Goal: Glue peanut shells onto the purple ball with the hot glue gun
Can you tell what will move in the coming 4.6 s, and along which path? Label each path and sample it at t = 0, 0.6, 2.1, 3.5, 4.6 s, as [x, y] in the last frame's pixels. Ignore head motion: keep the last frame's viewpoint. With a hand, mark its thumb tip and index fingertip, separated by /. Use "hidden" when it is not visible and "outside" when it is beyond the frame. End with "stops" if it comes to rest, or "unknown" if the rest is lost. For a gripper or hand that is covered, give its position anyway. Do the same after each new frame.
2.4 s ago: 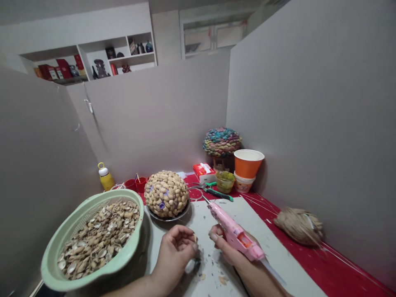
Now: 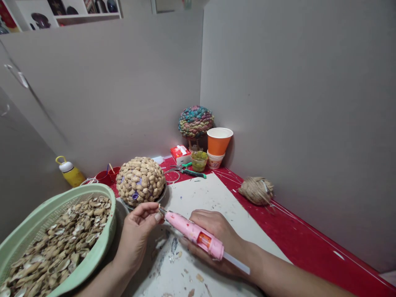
left hand: [161, 213]/[158, 206] [160, 213]/[158, 206] [159, 212]/[153, 208] [155, 210]/[148, 206] [157, 210]/[152, 205]

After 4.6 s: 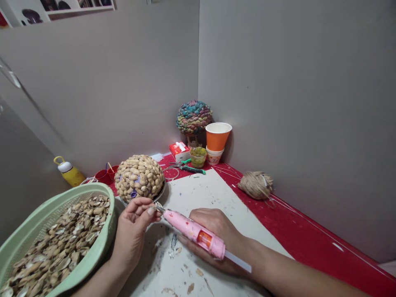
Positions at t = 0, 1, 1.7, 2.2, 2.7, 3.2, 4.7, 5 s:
pink hot glue gun: [193, 233] [198, 228] [200, 225] [199, 225] [198, 228] stops
right hand: [181, 235]/[197, 240] [183, 238]/[203, 241] [185, 233]/[206, 238] [183, 232]/[204, 236] [184, 234]/[203, 238] stops

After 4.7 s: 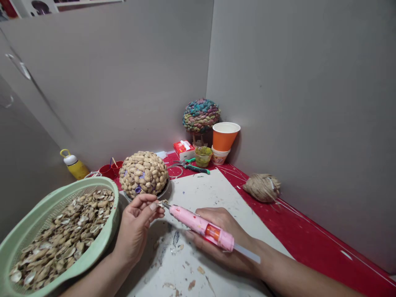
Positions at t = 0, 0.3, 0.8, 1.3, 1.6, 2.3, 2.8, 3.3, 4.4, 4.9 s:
pink hot glue gun: [200, 227] [201, 228] [203, 230] [203, 228] [202, 229] [199, 232] [201, 233] [199, 234] [204, 216] [190, 142]
peanut shell piece: [162, 203] [162, 204] [163, 208] [163, 205] [163, 204] [158, 205] [159, 206] [160, 206] [168, 223] [99, 217]
left hand: [157, 203]/[155, 199] [158, 203]/[155, 199] [160, 205]/[158, 200] [160, 205]/[157, 200] [159, 206]/[158, 199] [159, 205]/[155, 204] [160, 203]/[156, 204] [160, 204]/[152, 196] [167, 220]/[157, 208] [98, 219]/[88, 207]
right hand: [187, 232]/[207, 238] [186, 233]/[207, 238] [187, 237]/[207, 241] [188, 235]/[208, 239] [187, 236]/[208, 240] [190, 237]/[210, 239] [189, 238]/[208, 241] [190, 237]/[208, 240] [190, 221]/[208, 229] [174, 149]/[180, 161]

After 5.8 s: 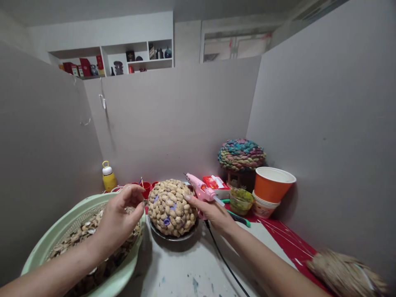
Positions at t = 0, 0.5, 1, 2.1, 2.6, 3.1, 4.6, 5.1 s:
pink hot glue gun: [200, 189] [202, 190] hidden [203, 189] [203, 188] [201, 188] [203, 188] [212, 199]
peanut shell piece: [146, 202] [158, 201] hidden hidden hidden hidden hidden hidden
left hand: [143, 203]/[145, 197] [155, 201]/[160, 197] [164, 201]/[174, 202] [168, 203]/[174, 199] [167, 194]/[168, 194] [173, 198]/[168, 194] [168, 198]/[167, 194] [168, 200]/[171, 195]

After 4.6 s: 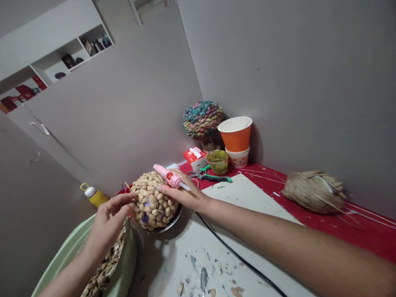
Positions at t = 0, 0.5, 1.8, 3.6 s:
pink hot glue gun: [168, 176] [162, 190] [161, 197] [201, 172]
left hand: [135, 204]/[137, 198] [134, 206]/[139, 199] [124, 199]/[128, 195] outside
right hand: [159, 187]/[167, 186] [157, 206]/[143, 199] [158, 212]/[143, 200] [172, 192]/[189, 208]

